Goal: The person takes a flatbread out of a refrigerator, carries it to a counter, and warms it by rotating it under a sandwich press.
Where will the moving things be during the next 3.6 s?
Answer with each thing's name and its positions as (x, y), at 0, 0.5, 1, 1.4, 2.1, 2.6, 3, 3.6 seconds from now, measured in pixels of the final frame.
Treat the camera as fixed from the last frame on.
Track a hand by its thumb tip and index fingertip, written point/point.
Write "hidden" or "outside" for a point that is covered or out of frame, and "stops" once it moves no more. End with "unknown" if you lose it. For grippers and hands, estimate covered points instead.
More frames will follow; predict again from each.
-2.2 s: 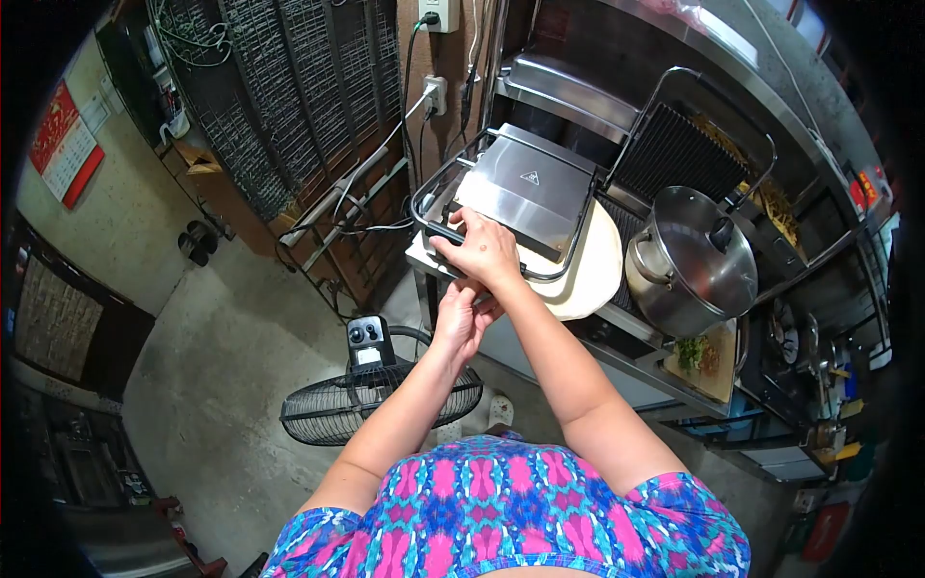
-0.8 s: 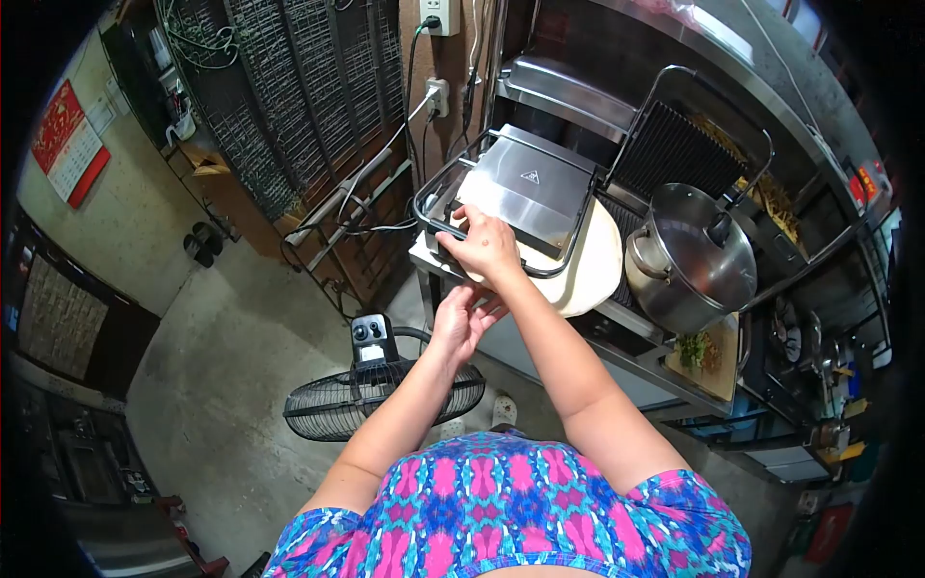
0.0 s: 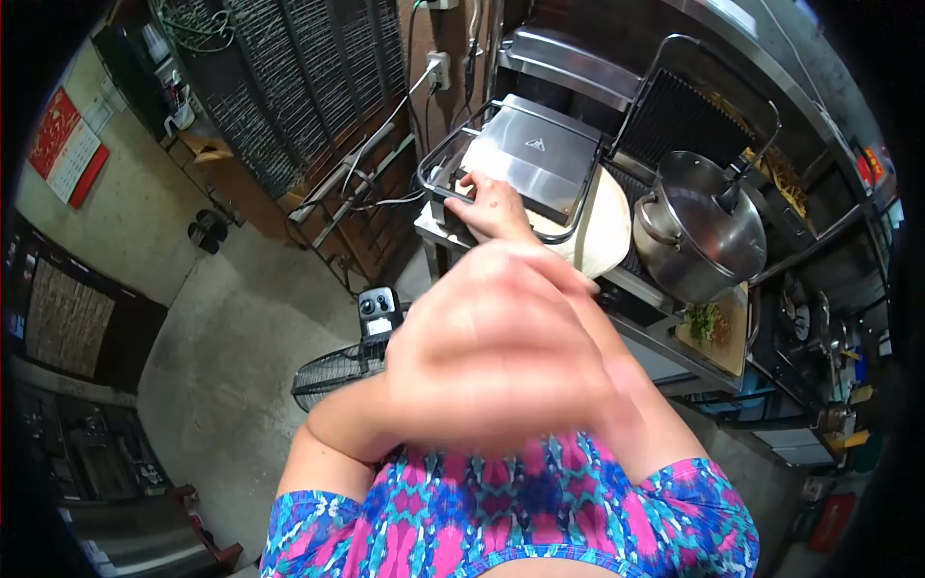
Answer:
left hand: (596, 359)/(588, 334) (597, 528)/(585, 527) (640, 480)/(637, 490) (555, 363)/(576, 362) (489, 268)/(510, 251) (455, 260)/(468, 221) (454, 247)/(474, 204) (455, 249)/(470, 204)

